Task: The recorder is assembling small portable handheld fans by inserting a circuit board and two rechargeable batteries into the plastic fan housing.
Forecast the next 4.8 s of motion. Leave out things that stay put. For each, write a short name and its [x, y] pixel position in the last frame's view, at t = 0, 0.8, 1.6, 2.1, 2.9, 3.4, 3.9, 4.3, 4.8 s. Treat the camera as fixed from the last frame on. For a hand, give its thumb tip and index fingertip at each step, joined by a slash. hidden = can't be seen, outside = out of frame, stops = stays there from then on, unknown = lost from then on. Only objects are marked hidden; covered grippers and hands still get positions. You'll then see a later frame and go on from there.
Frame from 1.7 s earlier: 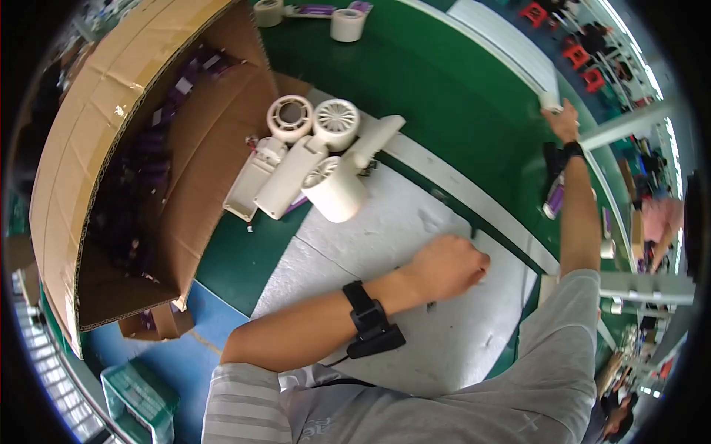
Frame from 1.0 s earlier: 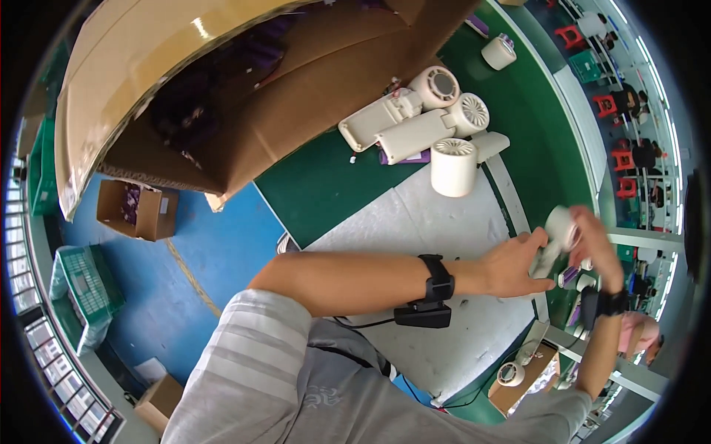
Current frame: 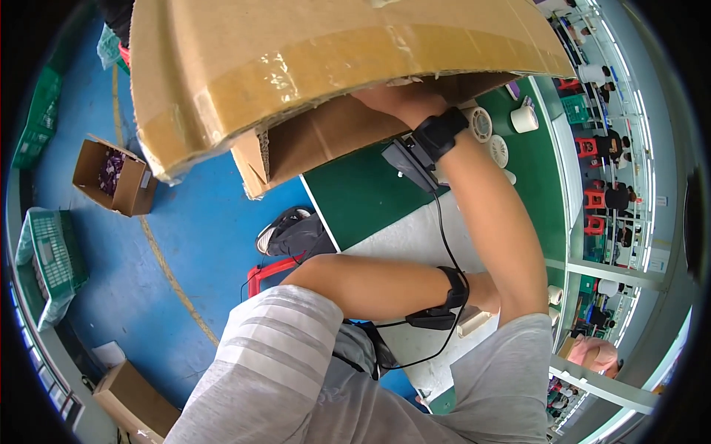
white handheld fan housing: [475, 321] [484, 320] [491, 321] stops
purple battery pack: hidden [500, 368] [472, 342] [475, 341] [480, 340] [478, 340] [477, 338] [477, 338] [484, 340]
left hand: [496, 308]/[518, 299] [483, 321]/[490, 305] [469, 324]/[476, 315] [470, 318]/[474, 313] [487, 319]/[482, 316] [477, 319]/[487, 315] [478, 316]/[491, 311] stops
right hand: [336, 73]/[334, 57] [534, 331]/[531, 326] [463, 325]/[475, 334] [465, 325]/[474, 327] [475, 322]/[480, 317] [472, 321]/[476, 317] [471, 321]/[475, 318] [471, 321]/[475, 320] [477, 322]/[486, 319]

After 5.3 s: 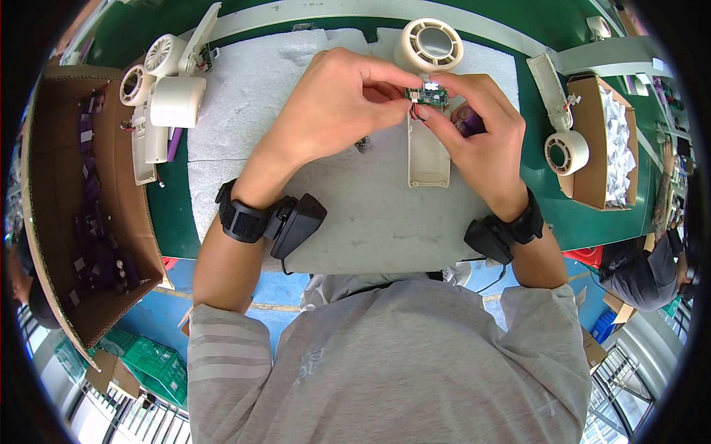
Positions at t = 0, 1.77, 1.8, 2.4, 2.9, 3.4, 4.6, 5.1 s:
white handheld fan housing: [429, 104] [429, 104] [429, 104] [429, 107] [425, 105] [426, 102] [408, 80] [408, 80]
purple battery pack: [469, 120] [476, 116] [476, 116] [478, 116] [475, 118] [476, 121] [477, 151] [451, 113]
small green circuit board: [428, 95] [428, 97] [428, 98] [430, 99] [427, 104] [427, 105] [433, 107] [403, 86]
left hand: [402, 107]/[414, 83] [416, 112]/[428, 91] [416, 112]/[428, 91] [417, 115]/[427, 93] [410, 119]/[425, 91] [412, 120]/[418, 89] [417, 105]/[438, 93] [387, 101]/[413, 78]
right hand: [423, 111]/[433, 76] [438, 104]/[439, 84] [437, 106]/[439, 85] [439, 107]/[440, 90] [437, 110]/[437, 93] [436, 111]/[437, 93] [446, 157]/[438, 115] [470, 119]/[471, 100]

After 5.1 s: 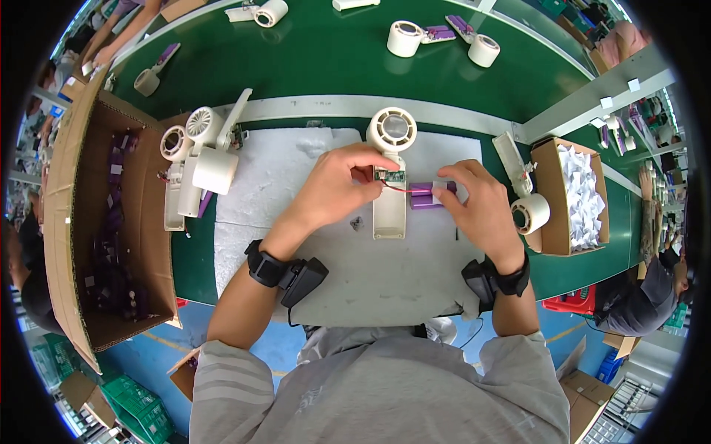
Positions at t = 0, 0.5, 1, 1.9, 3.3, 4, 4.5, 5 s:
purple battery pack: [429, 195] [430, 195] [424, 196] [433, 191] [414, 238] [399, 228] [400, 219] [401, 215]
small green circuit board: [390, 175] [395, 175] [388, 174] [390, 174] [403, 178] stops
right hand: [444, 199]/[445, 183] [441, 203]/[445, 201] [441, 198]/[447, 198] [507, 176]/[508, 170] [417, 280]/[392, 204] [405, 253]/[393, 208] [408, 250]/[399, 208] [411, 245]/[396, 204]

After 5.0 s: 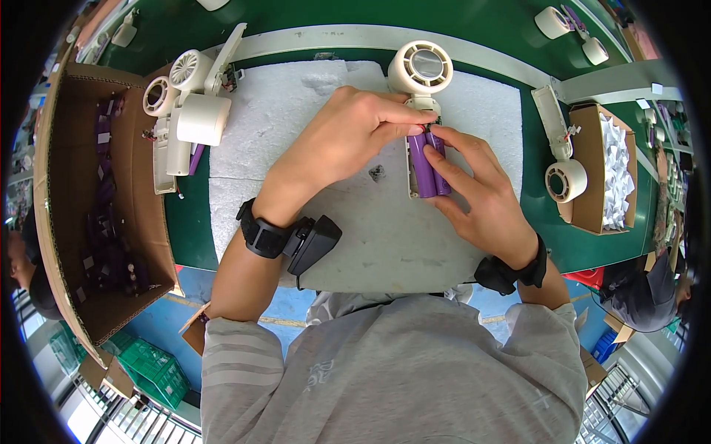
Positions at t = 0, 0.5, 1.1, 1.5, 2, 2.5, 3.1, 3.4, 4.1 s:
white handheld fan housing: [423, 114] [425, 113] [425, 111] [424, 112] [425, 114] [424, 111] [446, 73] [546, 6] hidden
purple battery pack: [428, 165] [432, 162] [431, 161] [430, 158] [427, 158] [427, 157] [440, 110] [538, 19] hidden
small green circuit board: [431, 122] [432, 119] [427, 120] [424, 120] [425, 120] [425, 121] [444, 79] hidden hidden
left hand: [416, 130]/[433, 113] [421, 131]/[434, 111] [418, 136]/[429, 113] [417, 151]/[431, 113] [417, 154]/[428, 114] [422, 154]/[433, 110] [417, 126]/[426, 79] [421, 121]/[428, 81] [450, 97]/[448, 73]
right hand: [437, 201]/[425, 152] [437, 194]/[433, 153] [434, 187]/[448, 155] [430, 188]/[439, 146] [430, 195]/[434, 134] [430, 194]/[426, 129] [434, 136]/[448, 86] [522, 25]/[549, 16] outside

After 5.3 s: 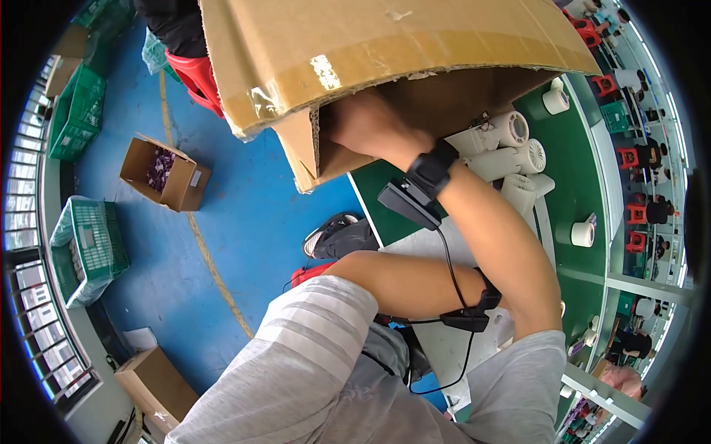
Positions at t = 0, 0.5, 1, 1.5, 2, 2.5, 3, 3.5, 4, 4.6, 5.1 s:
white handheld fan housing: [505, 325] [533, 328] stops
purple battery pack: hidden [606, 353] [529, 354] [516, 342] [514, 341] [511, 339] [512, 342] [513, 354] [512, 349] stops
left hand: [514, 296]/[521, 287] [519, 328]/[524, 320] [512, 324]/[518, 315] [511, 323]/[517, 320] [510, 319]/[518, 319] [510, 309]/[517, 312] [511, 323]/[520, 325] [512, 324]/[517, 327] [530, 336]/[518, 325] [522, 324]/[519, 322] [511, 320]/[523, 322]
right hand: [317, 127]/[320, 109] [590, 362]/[612, 310] [544, 346]/[535, 342] [511, 326]/[519, 322] [509, 326]/[514, 325] [507, 327]/[512, 324] [507, 327]/[510, 326] [524, 335]/[528, 329] [516, 327]/[530, 316] [516, 330]/[513, 326] [510, 327]/[513, 322]

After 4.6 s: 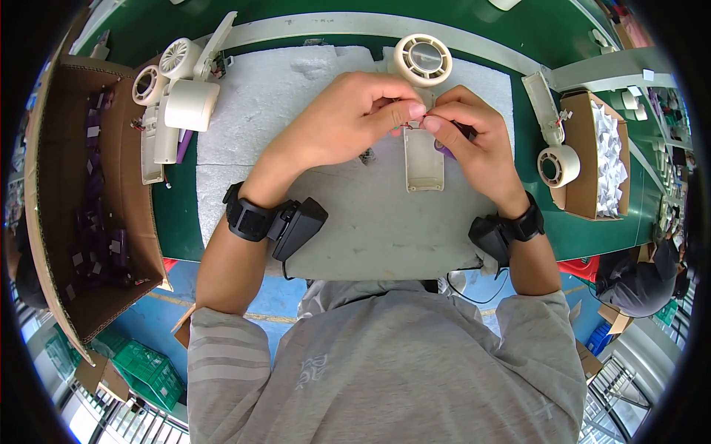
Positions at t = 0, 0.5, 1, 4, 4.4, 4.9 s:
small green circuit board: hidden [404, 107] [403, 105] [409, 100] [411, 109] [425, 107]
left hand: [415, 115]/[419, 113] [401, 128]/[423, 106] [402, 125]/[426, 100] [407, 122]/[413, 95] [403, 127]/[425, 95] [404, 122]/[418, 96]
right hand: [427, 125]/[424, 124] [422, 128]/[418, 120] [422, 131]/[424, 126] [428, 127]/[431, 122] [424, 128]/[426, 116] [425, 122]/[432, 93]

